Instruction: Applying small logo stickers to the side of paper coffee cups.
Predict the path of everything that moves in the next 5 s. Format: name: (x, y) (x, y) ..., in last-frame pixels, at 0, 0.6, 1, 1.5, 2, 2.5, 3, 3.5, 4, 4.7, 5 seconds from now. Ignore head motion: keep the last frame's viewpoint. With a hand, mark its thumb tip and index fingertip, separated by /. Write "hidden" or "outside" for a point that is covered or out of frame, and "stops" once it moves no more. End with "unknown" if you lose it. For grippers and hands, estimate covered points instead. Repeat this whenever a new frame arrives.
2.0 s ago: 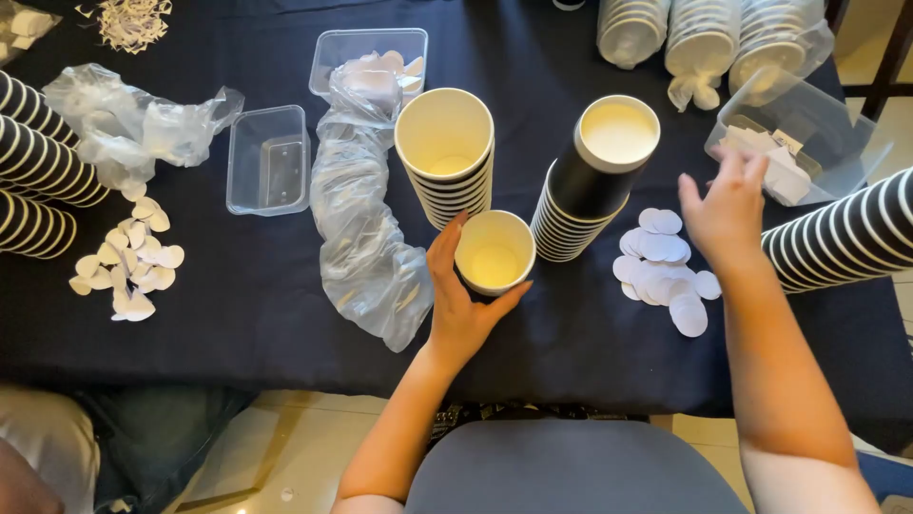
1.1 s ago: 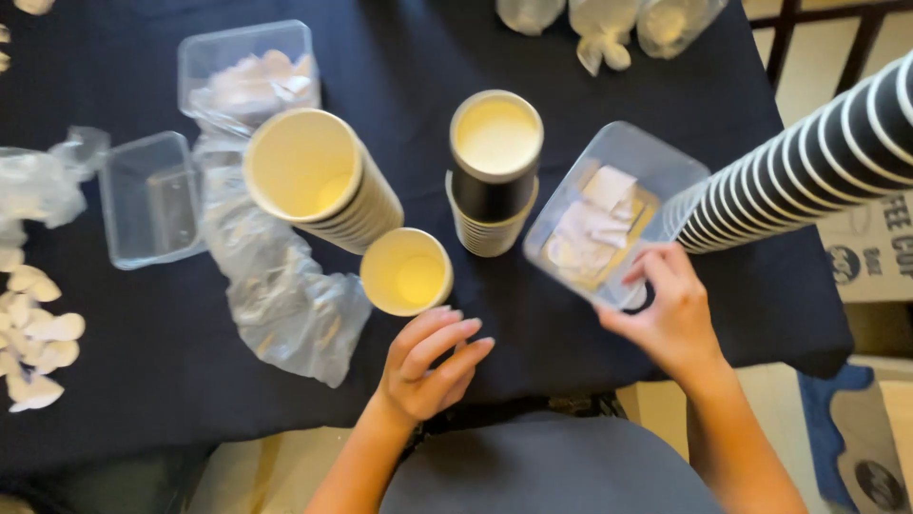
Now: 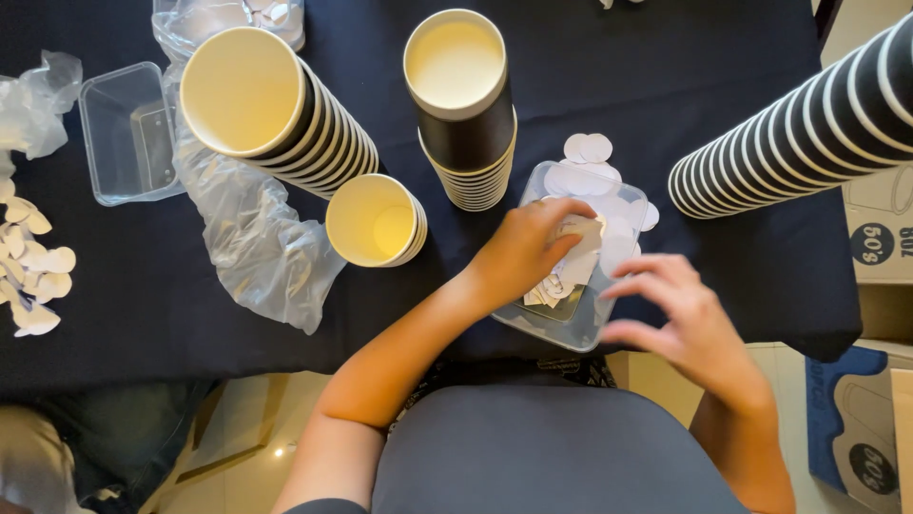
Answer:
square MC logo sticker: hidden (622, 248) (633, 239) (617, 249) (576, 269) (560, 247) (493, 262) (469, 274) (461, 277) (448, 269) (436, 264)
small bunch of logo stickers: (578, 243) (558, 253) (564, 250) (567, 250) hidden hidden hidden hidden hidden hidden hidden
left hand: (575, 236)/(590, 216) (570, 250)/(565, 228) (557, 241)/(567, 229) (578, 274)/(565, 269) (562, 276)/(552, 261) (545, 271)/(538, 263) (493, 296)/(489, 270) (481, 322)/(465, 277) (472, 320)/(460, 281) (461, 314)/(445, 269) (454, 307)/(436, 263)
right hand: (603, 338)/(608, 301) (628, 253)/(621, 249) (632, 253)/(645, 232) (638, 266)/(631, 238) (593, 261)/(600, 238) (558, 282)/(556, 267) (535, 290)/(528, 277) (517, 310)/(516, 294) (505, 311)/(507, 305) (491, 305)/(496, 298) (477, 298)/(482, 297)

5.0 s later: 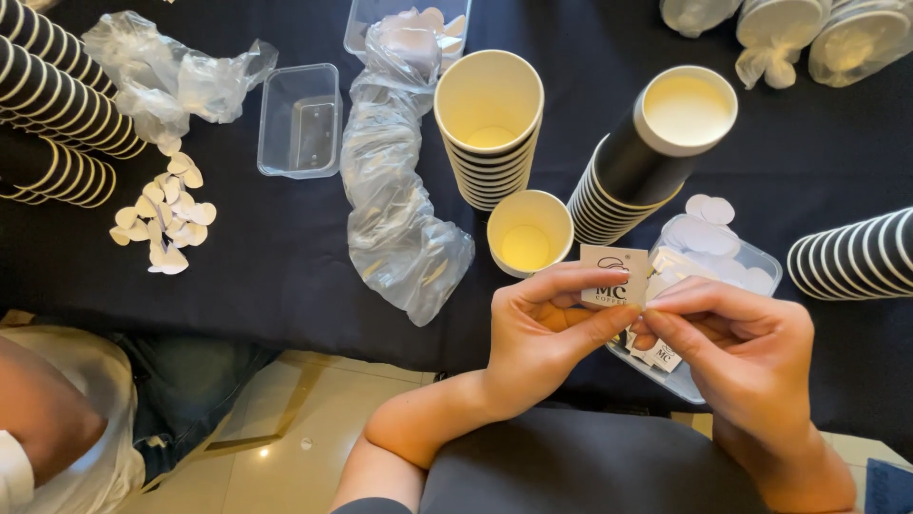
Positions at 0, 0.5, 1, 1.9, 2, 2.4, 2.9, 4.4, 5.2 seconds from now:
square MC logo sticker: (613, 277) (605, 281) (615, 294) (618, 308) (616, 308) (617, 308) (618, 306) (640, 268) (711, 240)
left hand: (630, 318)/(619, 276) (621, 323)/(607, 280) (631, 338)/(619, 294) (638, 353)/(625, 311) (637, 353)/(624, 311) (638, 353)/(626, 310) (636, 353)/(624, 310) (606, 279)/(613, 271) (639, 287)/(625, 251)
right hand: (646, 316)/(650, 316) (638, 320)/(638, 321) (652, 335)/(651, 332) (657, 347)/(658, 347) (655, 347)/(656, 347) (652, 346)/(657, 344) (653, 344)/(657, 344) (826, 263)/(834, 270) (746, 250)/(750, 251)

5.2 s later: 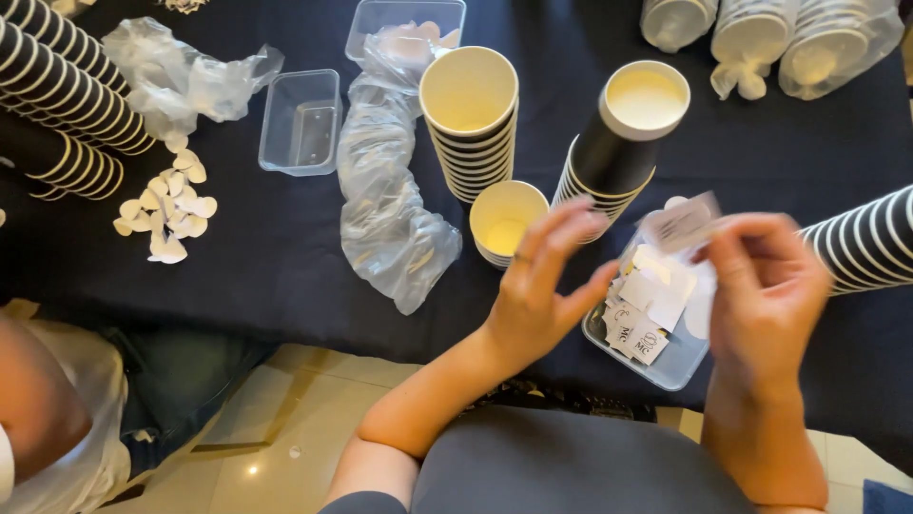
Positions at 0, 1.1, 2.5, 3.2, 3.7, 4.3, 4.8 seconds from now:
black paper cup: (633, 123) (732, 56) (609, 253) (601, 250) (616, 269) (612, 272) (618, 277)
stack of black paper cups: (593, 193) (635, 139) (602, 185) stops
square MC logo sticker: (682, 223) outside (738, 252) (724, 287) (637, 296) (627, 293) (621, 294)
left hand: (612, 261)/(597, 222) (655, 195)/(590, 120) (577, 265)/(607, 227) (579, 262)/(573, 204) (588, 272)/(593, 197) (610, 282)/(591, 195) (577, 253)/(598, 204)
right hand: (714, 231)/(718, 232) (690, 70)/outside (775, 252)/(779, 241) (733, 281)/(739, 285) (665, 302)/(674, 308) (651, 299)/(660, 304) (652, 273)/(674, 285)

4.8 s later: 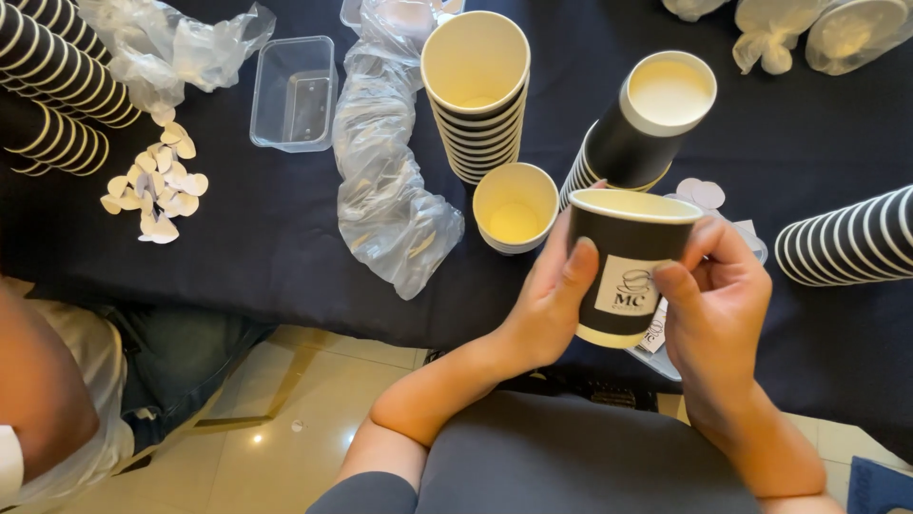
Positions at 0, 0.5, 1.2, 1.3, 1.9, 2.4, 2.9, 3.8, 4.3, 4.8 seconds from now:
black paper cup: (626, 267) (618, 268) (647, 266) (653, 266) (643, 276) (633, 274) stops
square MC logo sticker: (629, 286) (613, 279) (655, 307) (658, 306) (650, 316) (637, 312) stops
left hand: (585, 243)/(608, 188) (554, 222)/(614, 192) (649, 296)/(633, 197) (655, 296)/(641, 210) (649, 305)/(637, 218) (642, 301)/(627, 218) stops
right hand: (664, 265)/(686, 277) (640, 343)/(674, 307) (740, 273)/(740, 295) (747, 274)/(747, 296) (722, 282)/(724, 302) (710, 280)/(720, 300) stops

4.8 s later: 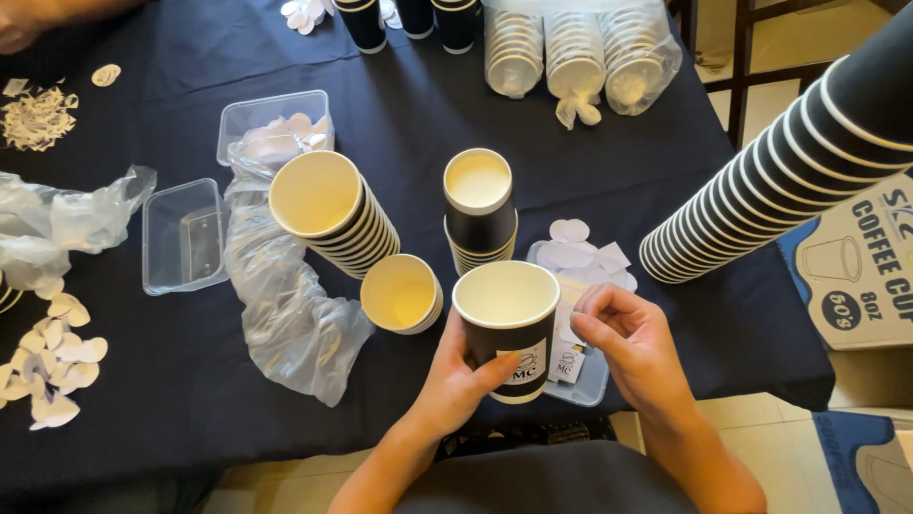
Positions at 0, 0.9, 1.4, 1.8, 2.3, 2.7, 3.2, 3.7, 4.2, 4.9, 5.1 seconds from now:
black paper cup: (509, 330) (507, 332) (512, 331) (500, 326) (413, 308) (371, 279) (370, 286) (394, 291) stops
square MC logo sticker: (522, 364) (519, 367) (524, 365) (513, 363) (447, 348) (423, 294) (416, 297) hidden hidden hidden hidden
left hand: (516, 355)/(497, 283) (514, 360)/(493, 286) (522, 364)/(491, 279) (513, 362)/(477, 274) (446, 357)/(393, 283) (415, 314)/(318, 256) (409, 313)/(320, 252) (416, 326)/(336, 258) (429, 364)/(414, 329) (475, 362)/(482, 339) (536, 367)/(540, 333)
right hand: (573, 318)/(588, 330) (572, 322)/(588, 334) (574, 317)/(590, 333) (578, 319)/(593, 334) (597, 305)/(611, 322) (613, 298)/(620, 320) (604, 300)/(614, 319) (620, 295)/(628, 317) (570, 339)/(574, 312) (565, 335)/(577, 276) (564, 364)/(575, 303)

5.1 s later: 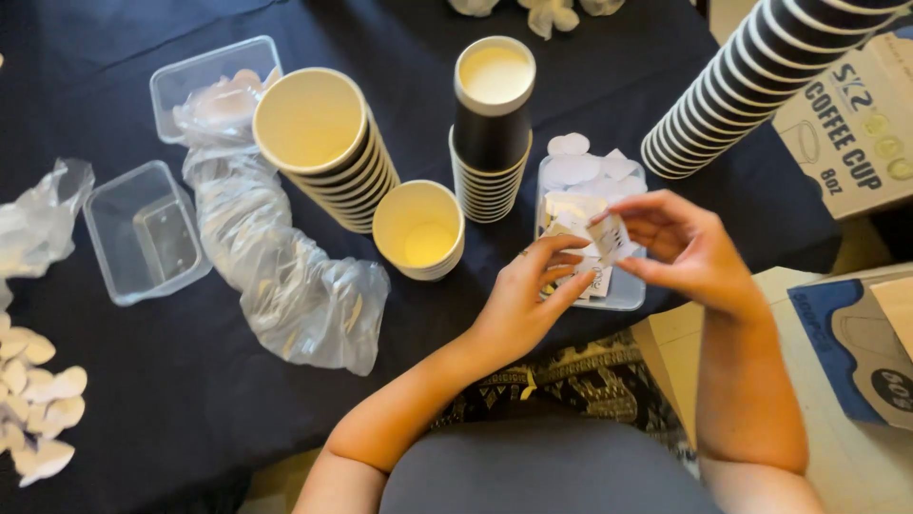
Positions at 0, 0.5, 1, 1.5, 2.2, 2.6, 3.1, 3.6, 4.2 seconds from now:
square MC logo sticker: (611, 237) (626, 258) (658, 229) (632, 240) (607, 232) (607, 245) stops
left hand: (589, 278)/(584, 243) (617, 260)/(618, 235) (672, 225)/(666, 208) (643, 234)/(642, 218) (635, 234)/(630, 208) (640, 249)/(636, 218) stops
right hand: (613, 270)/(614, 205) (641, 264)/(648, 245) (662, 240)/(664, 203) (646, 232)/(643, 227) (644, 239)/(638, 239) (643, 260)/(640, 257) (643, 263)/(641, 266) stops

